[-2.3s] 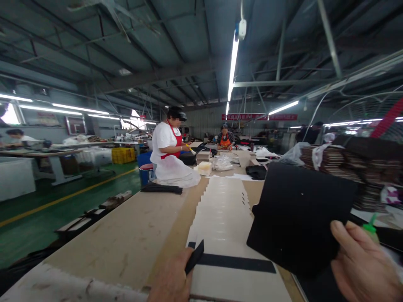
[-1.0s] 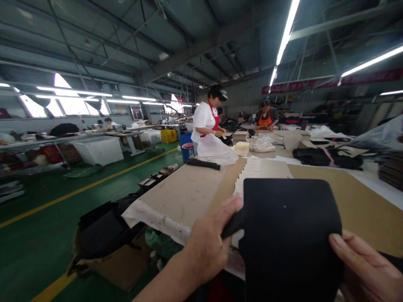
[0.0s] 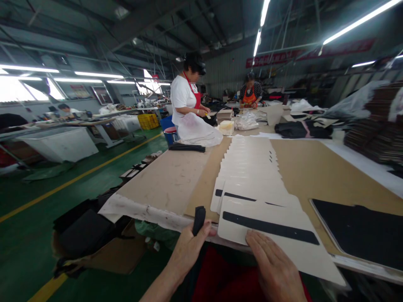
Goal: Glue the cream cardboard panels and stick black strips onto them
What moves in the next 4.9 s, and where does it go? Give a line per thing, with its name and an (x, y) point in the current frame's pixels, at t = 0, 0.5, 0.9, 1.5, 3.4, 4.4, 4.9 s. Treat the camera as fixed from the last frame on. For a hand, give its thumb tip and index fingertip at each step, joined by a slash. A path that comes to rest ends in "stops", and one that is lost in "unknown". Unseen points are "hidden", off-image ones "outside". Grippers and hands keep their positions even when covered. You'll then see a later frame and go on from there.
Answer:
bundle of black strips: (199, 221) (204, 222) (202, 223) (240, 244) (202, 224) (204, 222) (205, 222)
cream panel with black back: (271, 235) (265, 228) (265, 228) (264, 231) stops
black strip: hidden hidden hidden hidden (300, 210) (256, 205) (256, 205)
left hand: (210, 220)/(212, 228) (216, 225)/(215, 225) (214, 228)/(213, 226) (272, 267)/(256, 272) (214, 222)/(225, 220) (222, 220)/(228, 214) (223, 221)/(226, 214)
right hand: (268, 259)/(246, 240) (250, 250)/(237, 240) (274, 246)/(265, 234) (257, 236)/(248, 217) (281, 193)/(286, 197) (232, 198)/(232, 198) (232, 197)/(231, 198)

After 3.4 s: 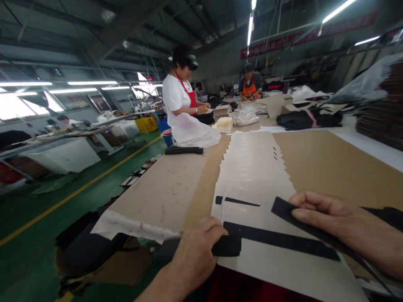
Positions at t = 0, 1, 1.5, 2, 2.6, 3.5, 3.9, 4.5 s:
bundle of black strips: (198, 247) (203, 240) (204, 239) (202, 238) (206, 234) stops
cream panel with black back: (277, 250) (277, 250) (277, 250) (277, 250) (277, 250) (277, 250) (277, 250) (267, 240)
black strip: (321, 231) (262, 216) (262, 216) (266, 212) (267, 213) (263, 213) (262, 212) (267, 213)
left hand: (213, 245)/(226, 241) (223, 237)/(230, 228) (225, 238)/(228, 228) (218, 237)/(230, 228) (215, 236)/(229, 225) (213, 237)/(228, 226) (234, 227)/(241, 209) (234, 226)/(232, 213)
right hand: (293, 209)/(299, 211) (234, 207)/(233, 208) (234, 206)/(233, 207) (305, 215)/(304, 216) (316, 217)/(318, 217) (311, 215)/(313, 220) (314, 227)/(283, 209) (337, 245)/(305, 226)

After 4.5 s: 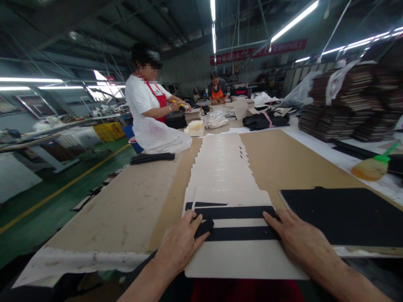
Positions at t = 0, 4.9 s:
bundle of black strips: (173, 247) (163, 242)
cream panel with black back: (236, 238) (327, 224)
cream panel with black back: (188, 206) (238, 241)
black strip: (234, 212) (317, 199)
left hand: (203, 232)/(202, 219) (177, 250)/(177, 246)
right hand: (288, 228)/(266, 217) (266, 234)/(270, 214)

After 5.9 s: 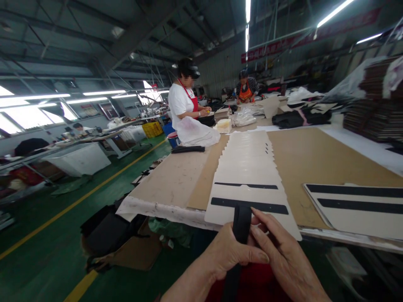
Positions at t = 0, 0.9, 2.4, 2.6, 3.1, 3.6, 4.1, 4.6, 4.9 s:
bundle of black strips: (239, 235) (202, 221) (202, 213) (200, 213) (198, 212) (198, 212) (198, 210) stops
black strip: hidden (308, 189) (241, 193) (240, 192) (244, 188) stops
left hand: (272, 264)/(266, 230) (211, 225)/(210, 226) (216, 209)/(220, 203) (215, 209)/(219, 203) (214, 210)/(218, 202) (210, 209)/(218, 200) stops
right hand: (255, 226)/(248, 210) (278, 172)/(281, 180) (219, 188)/(219, 188) (219, 187)/(219, 188) (250, 188)/(247, 184) (275, 189)/(279, 191) stops

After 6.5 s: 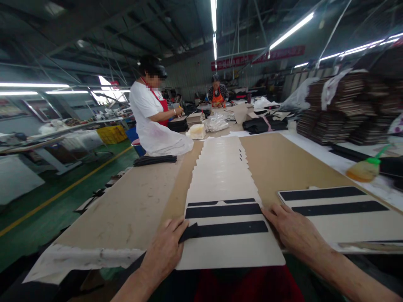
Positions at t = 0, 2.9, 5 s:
bundle of black strips: (161, 250) (176, 276) hidden
cream panel with black back: (228, 234) (300, 210) (300, 210)
left hand: (177, 238)/(189, 222) (200, 275)/(198, 263) unknown
right hand: (278, 221)/(260, 213) (243, 270)/(235, 241) unknown

